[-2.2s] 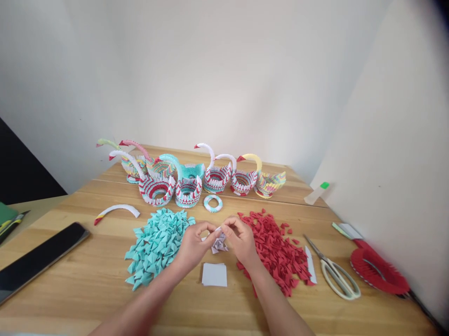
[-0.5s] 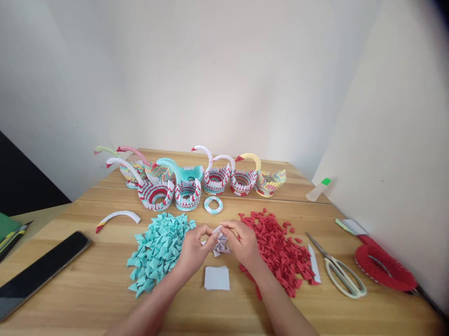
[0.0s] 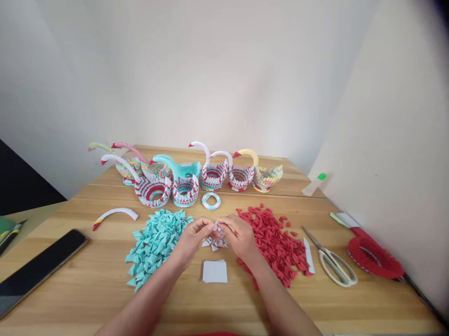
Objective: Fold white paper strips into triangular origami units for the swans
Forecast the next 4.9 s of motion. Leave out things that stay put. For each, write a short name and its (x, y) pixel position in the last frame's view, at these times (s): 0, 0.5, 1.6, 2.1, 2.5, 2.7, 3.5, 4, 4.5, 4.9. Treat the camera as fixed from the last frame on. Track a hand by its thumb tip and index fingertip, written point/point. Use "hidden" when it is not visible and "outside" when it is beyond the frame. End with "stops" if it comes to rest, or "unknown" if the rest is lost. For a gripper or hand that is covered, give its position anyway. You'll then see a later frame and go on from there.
left hand: (214, 224)/(214, 229) (213, 221)/(214, 217) (212, 225)/(214, 233) (216, 227)/(214, 231) (214, 223)/(210, 230) (212, 222)/(210, 228) (214, 223)/(213, 229) (214, 225)/(213, 232) (218, 228)/(215, 234) (219, 228)/(216, 236)
right hand: (221, 223)/(214, 221) (221, 225)/(212, 225) (219, 222)/(221, 224) (218, 223)/(217, 215) (215, 224)/(213, 215) (212, 227)/(209, 220) (218, 223)/(215, 222) (223, 234)/(212, 231) (225, 232)/(215, 231) (226, 235)/(215, 234)

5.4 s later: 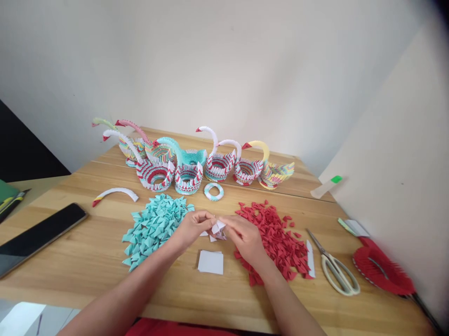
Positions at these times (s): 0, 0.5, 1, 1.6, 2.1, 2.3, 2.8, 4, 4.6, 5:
small white origami paper: (218, 226) (220, 230) (221, 228) (221, 225) (224, 220) (224, 219) (225, 227) (229, 226) (225, 220) (224, 220)
left hand: (221, 221)/(216, 227) (223, 226)/(221, 231) (222, 225)/(221, 231) (218, 228)/(222, 233) (219, 220)/(218, 229) (222, 224)/(221, 228) (227, 228)/(222, 232) (226, 229)/(226, 234) (222, 223)/(220, 231) (223, 223)/(221, 231)
right hand: (228, 226)/(219, 219) (223, 224)/(224, 233) (224, 224)/(226, 234) (226, 226)/(225, 233) (225, 225)/(226, 225) (224, 224)/(227, 227) (225, 224)/(231, 231) (225, 224)/(227, 227) stops

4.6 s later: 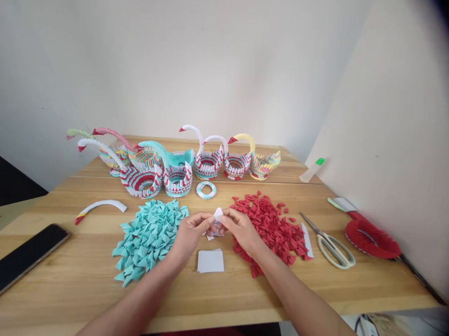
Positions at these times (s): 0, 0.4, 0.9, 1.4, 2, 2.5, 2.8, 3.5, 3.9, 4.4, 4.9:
right hand: (222, 214)/(220, 222) (218, 219)/(220, 223) (220, 218)/(224, 225) (222, 222)/(215, 224) (219, 220)/(221, 223) (219, 219)/(221, 215) (220, 219)/(219, 209) (219, 217)/(224, 223) (216, 222)/(220, 220) (222, 214)/(218, 222) (223, 220)/(215, 217)

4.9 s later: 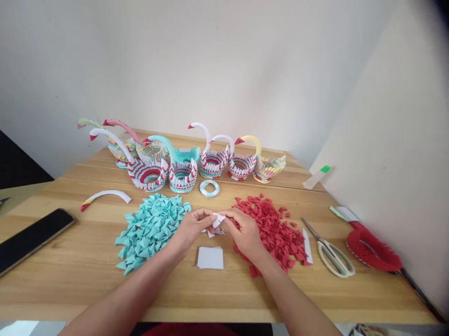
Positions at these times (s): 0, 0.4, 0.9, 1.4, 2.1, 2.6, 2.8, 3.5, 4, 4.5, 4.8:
left hand: (219, 215)/(217, 221) (219, 216)/(215, 220) (223, 221)/(220, 222) (222, 223)/(224, 220) (219, 219)/(217, 225) (221, 219)/(218, 229) (222, 220)/(220, 228) (218, 216)/(216, 221) (224, 226)/(220, 229) (224, 224)/(220, 229) (223, 228)/(220, 231)
right hand: (226, 218)/(218, 215) (224, 216)/(223, 223) (225, 216)/(225, 222) (224, 214)/(221, 208) (223, 215)/(223, 214) (221, 217)/(221, 215) (221, 217)/(221, 216) (220, 218)/(218, 219) (224, 217)/(221, 222) (222, 216)/(223, 224) (222, 218)/(223, 226)

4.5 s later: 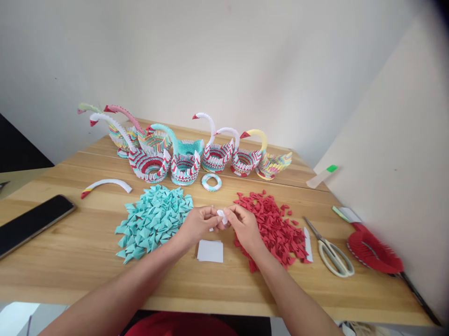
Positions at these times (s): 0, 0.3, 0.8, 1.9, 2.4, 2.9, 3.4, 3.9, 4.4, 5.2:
left hand: (227, 218)/(222, 224) (225, 222)/(222, 225) (225, 221)/(222, 225) (229, 220)/(221, 223) (225, 211)/(217, 215) (228, 213)/(219, 218) (221, 208)/(219, 207) (222, 212)/(219, 214) (227, 213)/(221, 217) (226, 212)/(220, 216)
right hand: (225, 210)/(225, 218) (224, 212)/(225, 220) (225, 209)/(227, 219) (230, 208)/(226, 203) (224, 209)/(224, 218) (226, 210)/(228, 220) (224, 212)/(225, 220) (229, 208)/(226, 216) (227, 212)/(224, 219) (224, 213)/(225, 221)

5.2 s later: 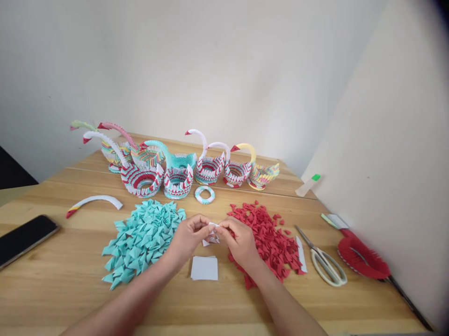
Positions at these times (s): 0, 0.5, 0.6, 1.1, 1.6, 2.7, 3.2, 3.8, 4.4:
left hand: (219, 225)/(213, 230) (217, 225)/(212, 235) (218, 227)/(213, 236) (217, 227)/(215, 234) (218, 229)/(217, 234) (213, 226)/(213, 233) (215, 227)/(213, 235) (219, 227)/(211, 235) (216, 230)/(215, 240)
right hand: (217, 226)/(218, 234) (224, 229)/(216, 230) (223, 231)/(214, 234) (220, 230)/(214, 234) (220, 227)/(220, 223) (220, 223)/(219, 230) (220, 227)/(219, 233) stops

